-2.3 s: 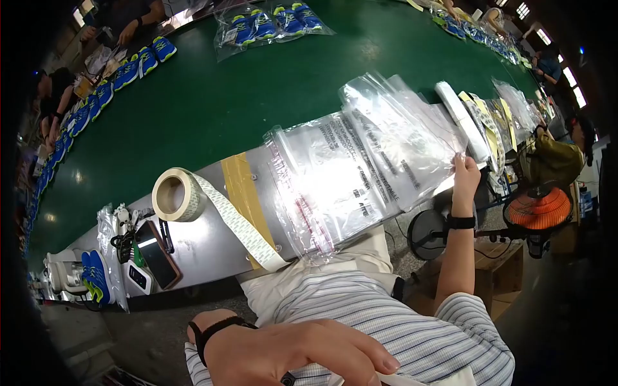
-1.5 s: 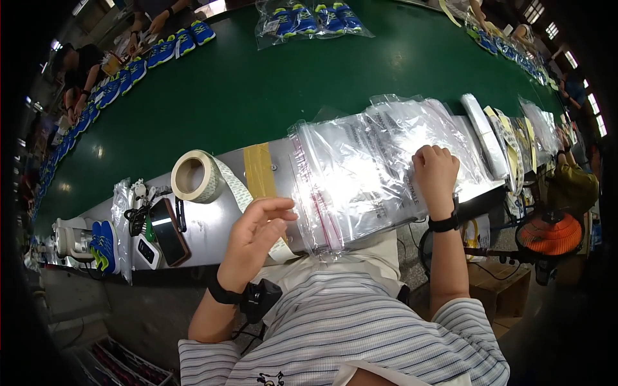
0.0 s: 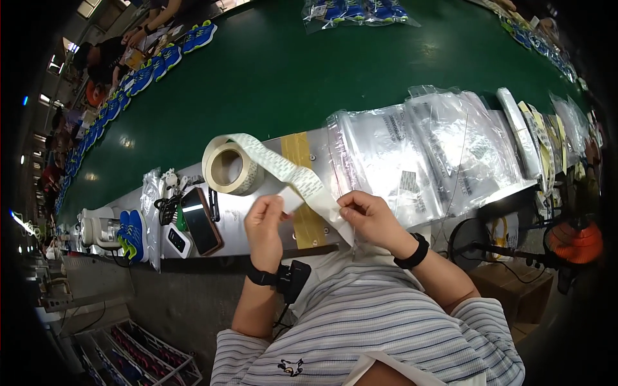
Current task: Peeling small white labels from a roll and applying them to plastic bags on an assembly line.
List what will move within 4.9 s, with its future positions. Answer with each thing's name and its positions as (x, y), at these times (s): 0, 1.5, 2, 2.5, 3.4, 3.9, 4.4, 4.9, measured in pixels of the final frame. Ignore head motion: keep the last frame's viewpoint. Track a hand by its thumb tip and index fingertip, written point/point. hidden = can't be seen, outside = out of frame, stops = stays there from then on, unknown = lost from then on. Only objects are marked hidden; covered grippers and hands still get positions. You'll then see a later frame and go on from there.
roll of white labels: (233, 167) (236, 168) (236, 168) (236, 168) (236, 168) (231, 172) (231, 172) (233, 181)
clear plastic bag: (384, 166) (387, 167) (390, 172) (386, 172) (462, 136) (443, 156) stops
small white label: (290, 200) (342, 180) hidden hidden hidden hidden hidden hidden
left hand: (276, 200)/(286, 200) (330, 171)/(361, 169) (323, 176)/(328, 150) (378, 161)/(378, 156) (291, 221)/(274, 195) (298, 217)/(292, 197) (286, 217)/(278, 203) (292, 207)/(295, 208)
right hand: (340, 212)/(336, 206) (363, 180)/(371, 174) (397, 172)/(397, 169) (418, 161)/(414, 162) (456, 195)/(462, 183) (421, 188)/(433, 164) (328, 226)/(328, 226) (333, 224)/(343, 224)

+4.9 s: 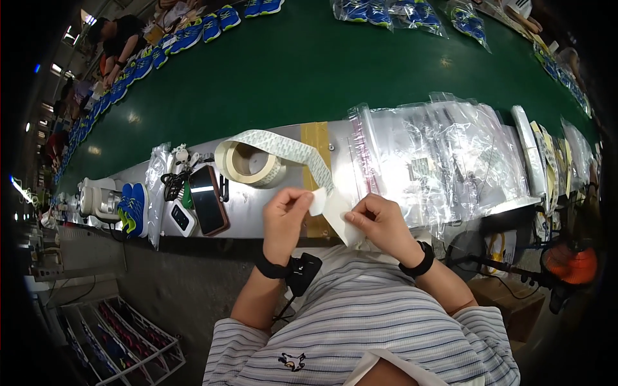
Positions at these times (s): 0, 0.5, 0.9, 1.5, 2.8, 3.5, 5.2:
clear plastic bag: (388, 164) (394, 173) (391, 172) (408, 162) (383, 171) (379, 172) (470, 159)
small white label: (318, 202) (362, 191) (335, 216) (360, 241) (350, 186) (336, 186) hidden
left hand: (308, 194)/(310, 196) (349, 180)/(352, 170) (318, 203)/(328, 193) (354, 229)/(357, 212) (338, 174)/(361, 169) (320, 179)/(344, 180) (332, 227)/(328, 208)
right hand: (347, 216)/(355, 218) (388, 189)/(398, 185) (374, 228)/(377, 204) (399, 207)/(401, 201) (362, 231)/(355, 222) (413, 175)/(414, 177) (348, 224)/(345, 221)

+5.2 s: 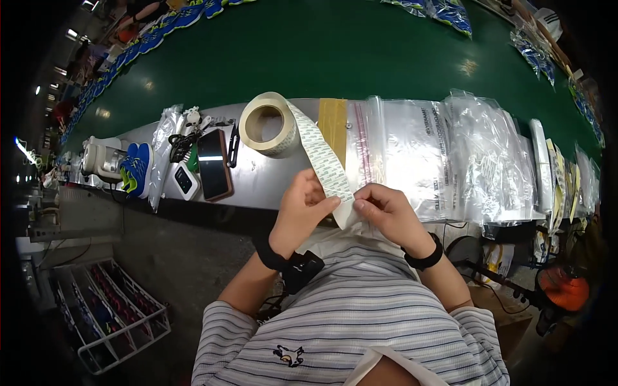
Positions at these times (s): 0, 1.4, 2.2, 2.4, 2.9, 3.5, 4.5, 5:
clear plastic bag: (401, 162) (394, 153) (404, 160) (404, 154) (486, 149) (470, 167) (475, 163) (475, 163)
small white label: hidden (370, 179) (395, 169) (405, 167) hidden hidden hidden hidden
left hand: (340, 205)/(338, 186) (362, 165)/(381, 167) (392, 151)/(402, 161) (406, 149)/(413, 166) (284, 170)/(290, 163) (370, 183)/(370, 187) (326, 216)/(332, 217) (278, 160)/(284, 152)
right hand: (357, 204)/(354, 201) (397, 178)/(402, 183) (441, 175)/(441, 178) (409, 191)/(414, 182) (515, 191)/(505, 188) (491, 175)/(480, 179) (391, 210)/(397, 195) (377, 216)/(377, 218)

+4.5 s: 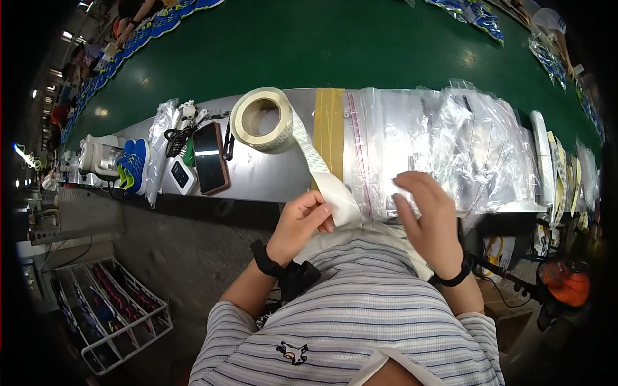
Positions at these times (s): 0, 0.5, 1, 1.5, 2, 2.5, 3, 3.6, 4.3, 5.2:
roll of white labels: (264, 121) (264, 119) (259, 108) (267, 107) stops
clear plastic bag: (394, 154) (394, 154) (394, 154) (395, 149) (397, 145) (411, 144) (402, 146) (443, 151) (468, 153) (468, 153)
small white label: hidden hidden hidden (367, 193) (364, 172) (389, 165) (407, 159) hidden hidden hidden
left hand: (327, 208)/(333, 210) (277, 152)/(283, 144) (341, 205)/(340, 200) (359, 178)/(362, 155) (357, 156)/(380, 161) (390, 148)/(421, 145) (406, 147)/(412, 148) (287, 162)/(300, 159) (322, 181)/(307, 157) (371, 226)/(366, 188)
right hand: (393, 202)/(399, 187) (379, 208)/(379, 210) (352, 209)/(353, 203) (379, 186)/(392, 177) (389, 170)/(393, 170) (397, 171)/(398, 171) (454, 166)/(457, 164) (491, 175)/(485, 178) (352, 201)/(353, 197) (382, 169)/(391, 168)

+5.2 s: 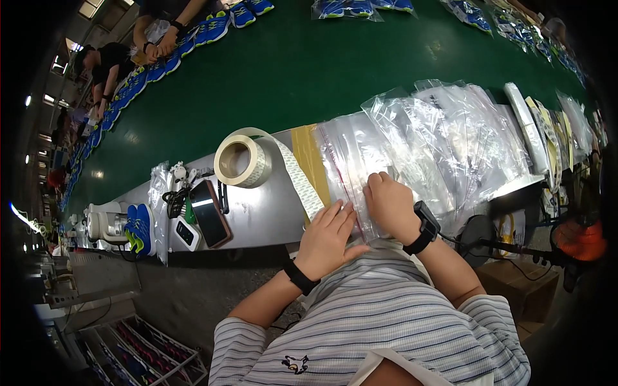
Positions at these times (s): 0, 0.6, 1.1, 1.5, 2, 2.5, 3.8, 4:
clear plastic bag: (362, 169) (371, 167) (363, 159) (460, 141) (450, 150) stops
clear plastic bag: hidden hidden hidden (386, 183) (386, 183) (364, 187) (363, 163) (364, 167)
left hand: (367, 247)/(354, 213) (373, 146)/(396, 166) (369, 145)/(389, 170) (296, 213)/(285, 197) (324, 218)/(318, 199) (302, 224)/(300, 203) (364, 237)/(352, 194) (362, 243)/(347, 196)
right hand: (366, 190)/(375, 187) (404, 174)/(405, 178) (380, 230)/(391, 194) (505, 169)/(504, 176) (368, 219)/(381, 187) (351, 212)/(342, 209) (361, 196)/(372, 192) (365, 195)/(375, 191)

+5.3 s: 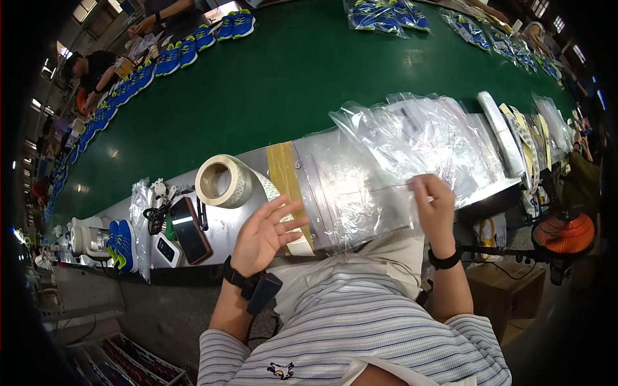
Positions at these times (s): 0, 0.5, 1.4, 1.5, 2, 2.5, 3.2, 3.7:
clear plastic bag: (372, 179) (388, 168) stops
clear plastic bag: hidden (311, 181) (311, 181) (311, 181) (311, 181) (337, 182) (334, 172) (338, 168)
small white label: hidden hidden hidden hidden (293, 218) (330, 209) (380, 195) hidden
left hand: (262, 201)/(286, 195) (279, 231)/(278, 229) (290, 225)/(291, 224) (292, 227)/(293, 226) (295, 217)/(291, 204) (338, 257)/(322, 217) (368, 187)/(386, 194) (360, 163)/(376, 175)
right hand: (415, 182)/(415, 183) (485, 194)/(495, 186) (299, 235)/(300, 233) (299, 235)/(303, 232) (311, 238)/(313, 217) (346, 213)/(358, 204) (363, 201)/(361, 198) (365, 213)/(367, 201)

